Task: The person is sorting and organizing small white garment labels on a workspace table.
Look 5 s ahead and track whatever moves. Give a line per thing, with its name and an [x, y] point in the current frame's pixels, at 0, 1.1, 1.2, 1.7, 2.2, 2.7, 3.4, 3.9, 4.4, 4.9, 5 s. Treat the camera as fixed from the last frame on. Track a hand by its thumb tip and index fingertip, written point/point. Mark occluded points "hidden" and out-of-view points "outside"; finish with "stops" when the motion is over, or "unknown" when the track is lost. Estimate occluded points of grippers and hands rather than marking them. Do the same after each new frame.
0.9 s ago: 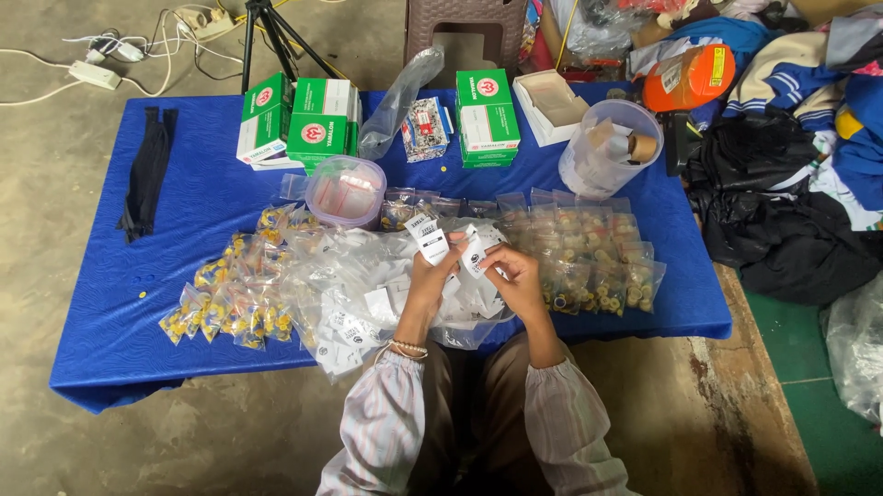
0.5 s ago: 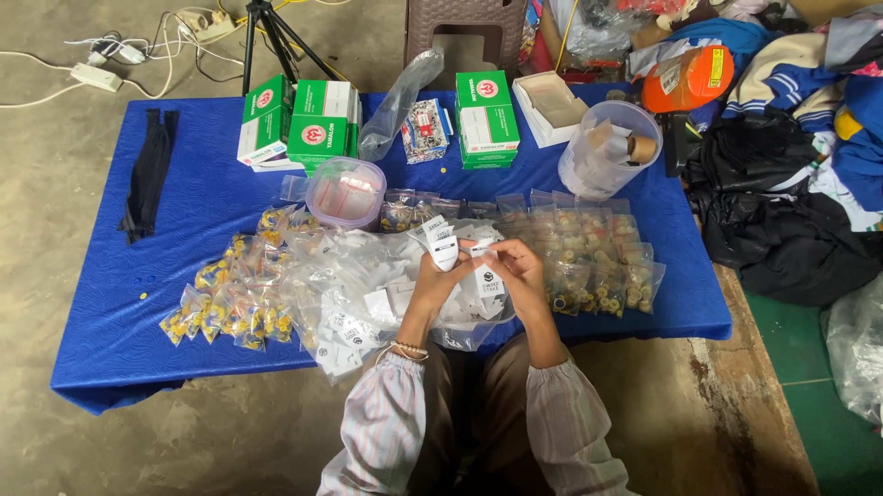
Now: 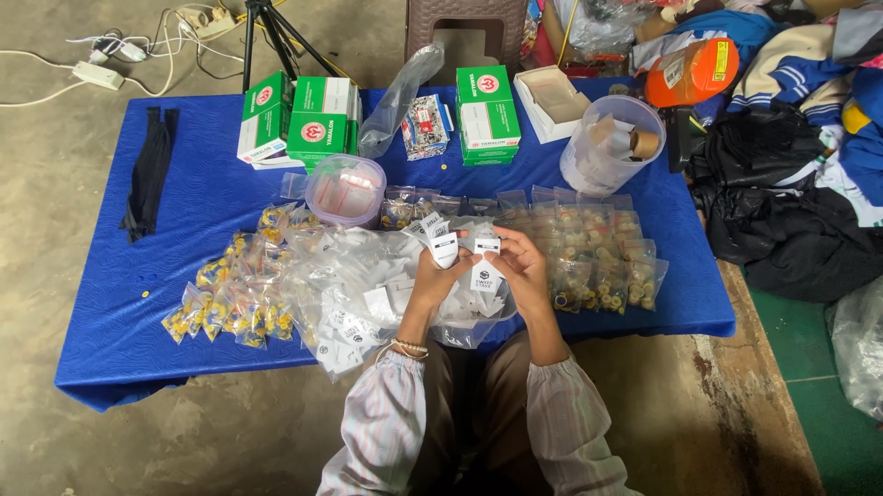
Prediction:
stack of white garment labels: [440, 242] [415, 240] [417, 240] [431, 234] [424, 234] [419, 237] [413, 235] [437, 239] [456, 242] [430, 238] [430, 236]
white garment label: [486, 265] [469, 261] [469, 262] [454, 264] [454, 271] [451, 271] [446, 273] hidden hidden hidden hidden
left hand: [483, 258]/[472, 241] [461, 241]/[445, 224] [461, 241]/[449, 225] [448, 229]/[460, 240] [442, 229]/[466, 234] [427, 231]/[447, 221] [421, 231]/[439, 221] [465, 244]/[461, 253] [484, 254]/[473, 273] [465, 241]/[455, 258] [456, 239]/[457, 258]
right hand: [483, 257]/[493, 229] [482, 271]/[481, 256] [481, 271]/[484, 257] [451, 267]/[456, 273] [448, 264]/[461, 265] [451, 268]/[460, 269] [475, 298]/[473, 283] [500, 245]/[502, 236] [480, 265]/[489, 231] [479, 263]/[486, 255] [488, 255]/[488, 253]

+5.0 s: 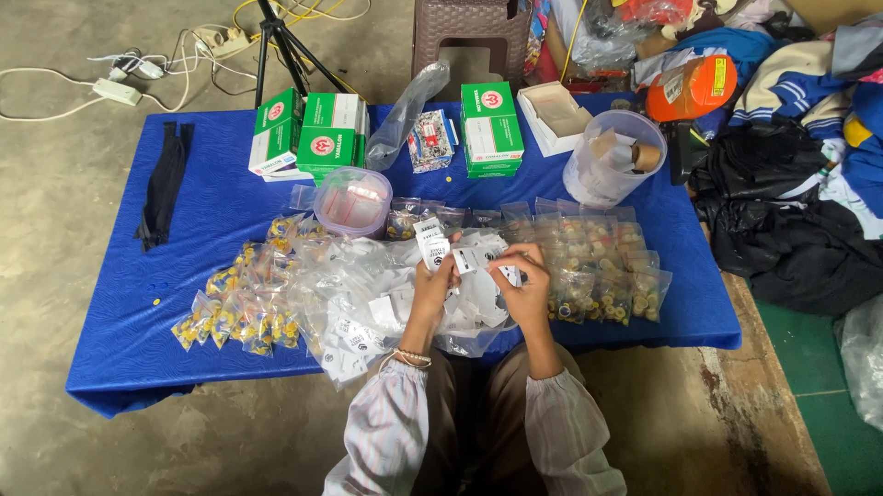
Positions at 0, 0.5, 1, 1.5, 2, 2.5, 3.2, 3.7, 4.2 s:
stack of white garment labels: [432, 244] [437, 246] [436, 244] [456, 249] [457, 244] [426, 244] [418, 245] [448, 248] [446, 247]
white garment label: hidden hidden hidden hidden hidden hidden [488, 287] [485, 265] [491, 267]
left hand: [458, 247]/[459, 266] [482, 261]/[472, 240] [485, 260]/[471, 252] [482, 254]/[484, 259] [470, 242]/[481, 262] [438, 242]/[458, 238] [430, 244]/[449, 241] [479, 258]/[470, 270] [476, 258]/[471, 262]
right hand: [489, 263]/[490, 261] [518, 262]/[507, 255] [495, 248]/[492, 269] [480, 267]/[482, 263] [463, 281]/[474, 268] [460, 289]/[475, 273] [484, 285]/[482, 284] [503, 254]/[510, 244] [481, 273]/[485, 243]

